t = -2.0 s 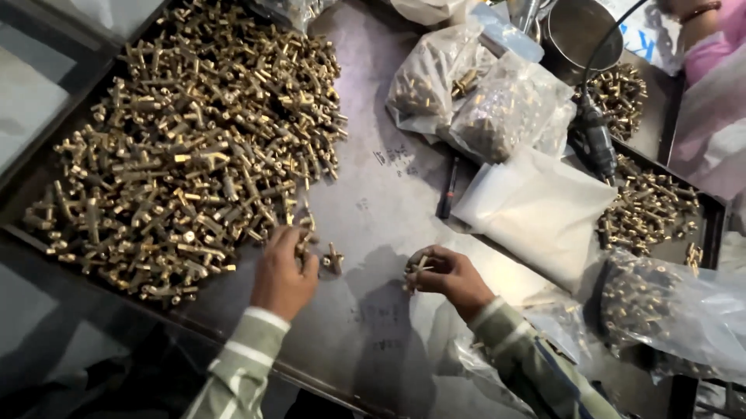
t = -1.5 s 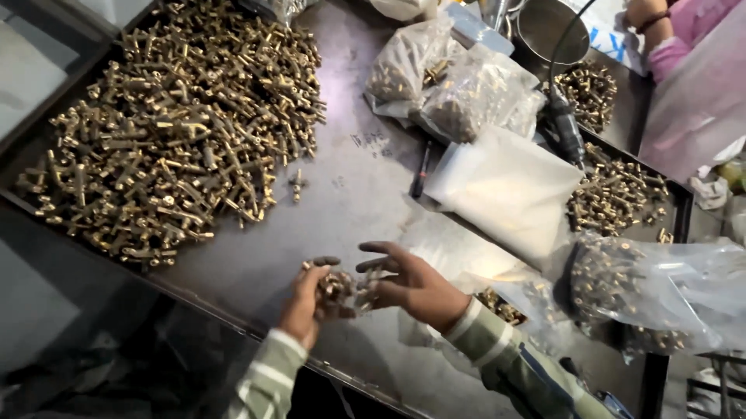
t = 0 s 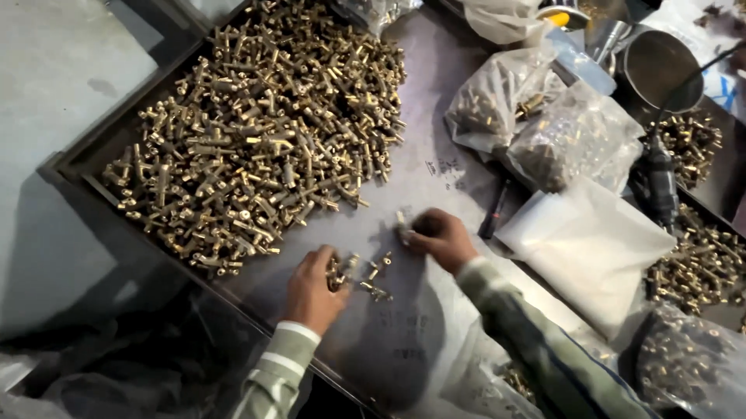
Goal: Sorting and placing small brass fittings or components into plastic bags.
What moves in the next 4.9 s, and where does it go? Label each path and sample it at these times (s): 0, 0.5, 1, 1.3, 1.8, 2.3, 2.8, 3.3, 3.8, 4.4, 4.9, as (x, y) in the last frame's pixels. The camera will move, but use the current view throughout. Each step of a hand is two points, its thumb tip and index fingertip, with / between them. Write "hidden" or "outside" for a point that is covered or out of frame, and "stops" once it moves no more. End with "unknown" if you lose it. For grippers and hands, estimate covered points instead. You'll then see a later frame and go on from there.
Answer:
clear plastic bag of brass fittings: (511, 382) (511, 382) (511, 382) (553, 405) (589, 417) (541, 407) outside outside (699, 349) (685, 331) (700, 311)
handful of brass fittings: (338, 274) (358, 272) (398, 307) (430, 348) hidden hidden hidden hidden hidden hidden hidden
few brass fittings: (403, 228) (396, 268) (460, 302) (556, 366) hidden hidden hidden hidden hidden hidden hidden
left hand: (342, 284)/(332, 252) (365, 275)/(354, 268) (402, 295)/(407, 299) (418, 317)/(438, 327) (525, 350)/(518, 325) (496, 399)/(505, 379) (591, 389)/(588, 381) (738, 351)/(677, 342) (621, 311)/(640, 283) (648, 382)/(680, 339) (590, 250)/(598, 223)
right hand: (411, 237)/(413, 226) (405, 274)/(394, 257) (465, 310)/(457, 287) (550, 372)/(529, 351) outside outside outside outside outside (745, 400)/outside outside

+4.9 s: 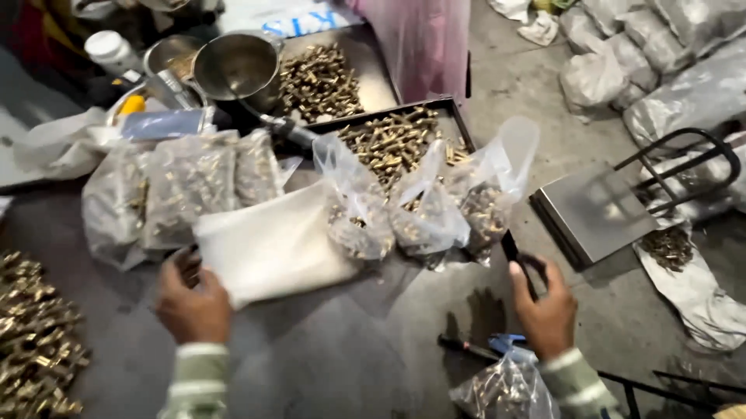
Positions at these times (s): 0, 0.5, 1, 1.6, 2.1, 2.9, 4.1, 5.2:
clear plastic bag: hidden hidden hidden hidden (151, 180) outside (309, 380) (281, 360)
stack of empty plastic bags: (277, 244) (277, 244) (277, 244) (278, 234) (196, 217) (214, 225) stops
black marker with red band: (204, 276) (204, 276) (205, 260) (101, 300) stops
left hand: (221, 264)/(200, 244) (208, 267)/(184, 274) (222, 276)/(209, 280) (237, 292)/(211, 273) (155, 207)/(129, 178) outside outside (305, 388)/(313, 354)
right hand: (509, 263)/(527, 251) (416, 371)/(416, 358) (242, 364)/(260, 352) (250, 247)/(275, 252) (194, 195)/(211, 220) (168, 360)/(204, 311) (309, 398)/(318, 373) outside

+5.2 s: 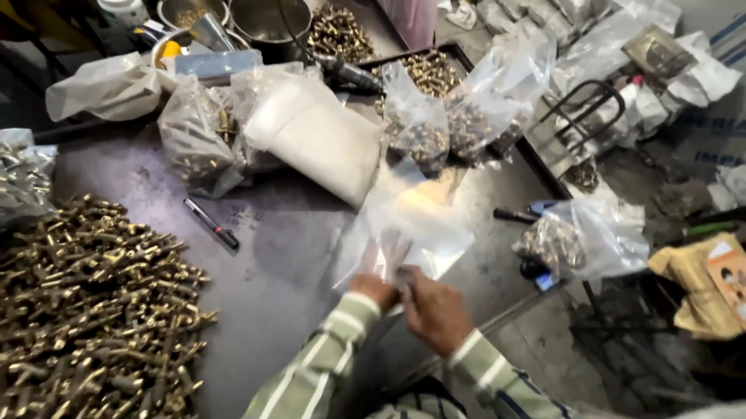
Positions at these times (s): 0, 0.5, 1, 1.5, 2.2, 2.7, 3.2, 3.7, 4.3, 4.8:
clear plastic bag: (406, 233) (427, 249) (446, 261) (435, 253) (445, 275) (399, 267) (402, 273) (422, 267) (412, 281) (433, 256)
handful of brass fittings: hidden hidden hidden hidden hidden hidden hidden (186, 284) (348, 315) (436, 239)
left hand: (411, 266)/(410, 241) (422, 303)/(425, 280) (359, 277)/(352, 254) (389, 274)/(384, 262) (406, 268)/(401, 256) (350, 293)/(344, 267) (197, 273)/(159, 252) (207, 286)/(191, 274) (332, 282)/(346, 294) (311, 298)/(314, 265)
right hand: (405, 298)/(399, 268) (474, 299)/(483, 278) (490, 304)/(496, 289) (492, 312)/(500, 303) (486, 312)/(474, 310) (451, 309)/(459, 270) (368, 310)/(364, 281) (384, 296)/(374, 262) (384, 282)/(376, 266) (412, 282)/(425, 259)

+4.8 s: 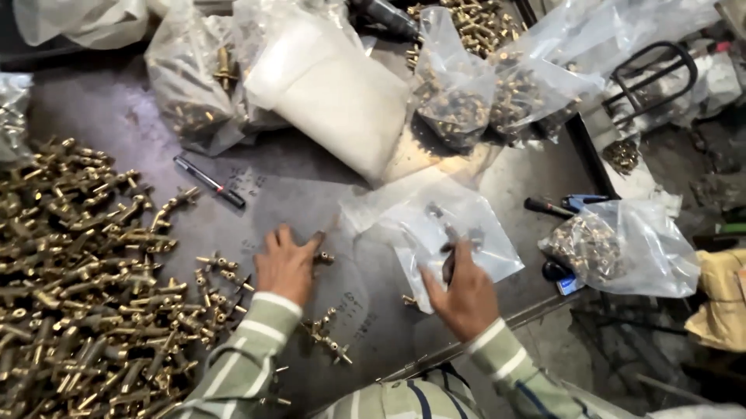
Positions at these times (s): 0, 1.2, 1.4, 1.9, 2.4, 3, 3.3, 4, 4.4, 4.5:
clear plastic bag: (449, 239) (451, 236) (451, 236) (451, 236) (451, 236) (464, 240) (474, 236) (429, 251) stops
handful of brass fittings: hidden hidden (350, 313) (274, 312) (243, 361) (355, 302) (447, 219) hidden hidden hidden
handful of brass fittings: hidden hidden hidden hidden hidden hidden hidden (251, 376) (270, 350) (291, 361)
few brass fittings: hidden hidden hidden hidden hidden hidden (325, 331) (326, 298) (332, 297) (336, 298)
left hand: (315, 264)/(321, 231) (409, 317)/(416, 306) (359, 323)/(353, 307) (283, 332)/(274, 306) (224, 343)/(246, 331) (324, 283)/(360, 272) (419, 225)/(432, 210) (268, 358)/(237, 370) (280, 339)/(268, 344) (282, 344)/(282, 346)
right hand: (425, 268)/(443, 245) (449, 298)/(465, 309) (411, 317)/(423, 316) (342, 342)/(345, 325) (289, 288)/(303, 273) (450, 220)/(420, 207) (458, 211)/(413, 193) (327, 308)/(308, 301) (336, 312)/(319, 294) (336, 309)/(323, 290)

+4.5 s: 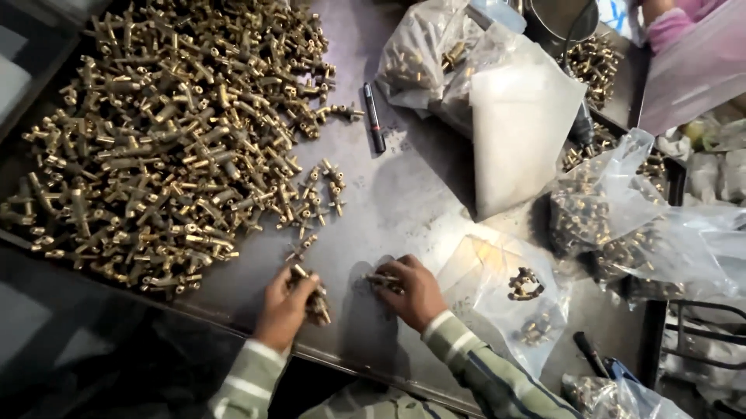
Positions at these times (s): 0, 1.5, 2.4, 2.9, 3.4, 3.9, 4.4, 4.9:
clear plastic bag: (521, 300) (521, 300) (521, 300) (520, 333) (522, 331) (525, 250) stops
handful of brass fittings: hidden (291, 215) (315, 264) (411, 297) (498, 296) hidden hidden hidden
handful of brass fittings: hidden hidden hidden hidden hidden (271, 188) (286, 133) (299, 164)
few brass fittings: hidden hidden hidden hidden hidden (315, 184) (359, 154) (393, 201)
left hand: (318, 277)/(315, 279) (330, 226)/(319, 226) (314, 239)/(321, 232) (402, 273)/(421, 279) (415, 283)/(405, 272) (299, 207)/(281, 193) (309, 126)/(298, 128) (317, 150)/(309, 148)
right hand: (381, 288)/(383, 266) (416, 209)/(415, 200) (380, 233)/(377, 218) (500, 295)/(503, 273) (517, 280)/(482, 255) (315, 204)/(327, 189) (337, 160)/(347, 157) (385, 209)/(389, 198)

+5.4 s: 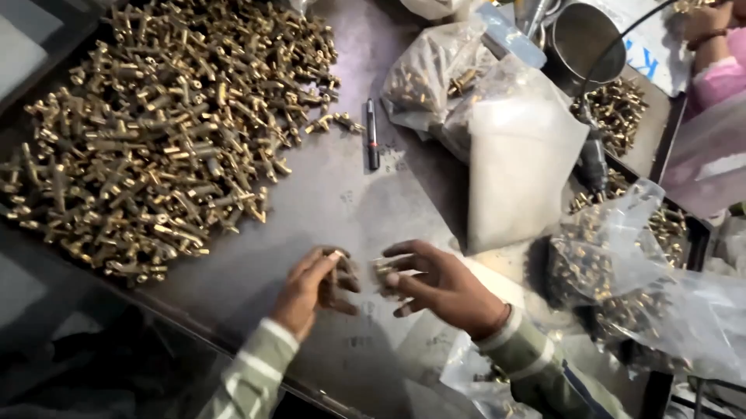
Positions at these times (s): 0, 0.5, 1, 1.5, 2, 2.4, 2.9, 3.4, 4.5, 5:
clear plastic bag: (484, 375) (516, 393) (504, 367) (504, 367) (504, 367) (504, 367) (504, 367) (516, 398) (502, 407) (502, 407)
handful of brass fittings: (339, 276) (475, 356) hidden hidden hidden hidden hidden hidden hidden hidden
handful of brass fittings: hidden hidden hidden (259, 232) (271, 293) (298, 276) (286, 277) (402, 348) hidden hidden
few brass fittings: hidden hidden hidden (355, 129) (413, 249) (353, 252) (401, 292) hidden hidden hidden
handful of brass fittings: hidden hidden hidden hidden (313, 332) (313, 332) (313, 332) (313, 332) (273, 309) (358, 335)
left hand: (346, 264)/(346, 259) (451, 327)/(469, 328) (291, 258)/(262, 234) (286, 260)/(255, 225) (274, 269)/(284, 275) (277, 249)/(301, 258) (296, 291)/(293, 279) (382, 319)/(399, 318) (270, 286)/(277, 286) (343, 303)/(367, 309)
right hand: (395, 278)/(391, 263) (528, 351)/(504, 323) (414, 267)/(411, 235) (363, 153)/(352, 127) (406, 263)/(405, 236) (358, 262)/(354, 241) (400, 296)/(394, 291) (514, 344)/(495, 326) (334, 272)/(349, 256) (438, 340)/(436, 321)

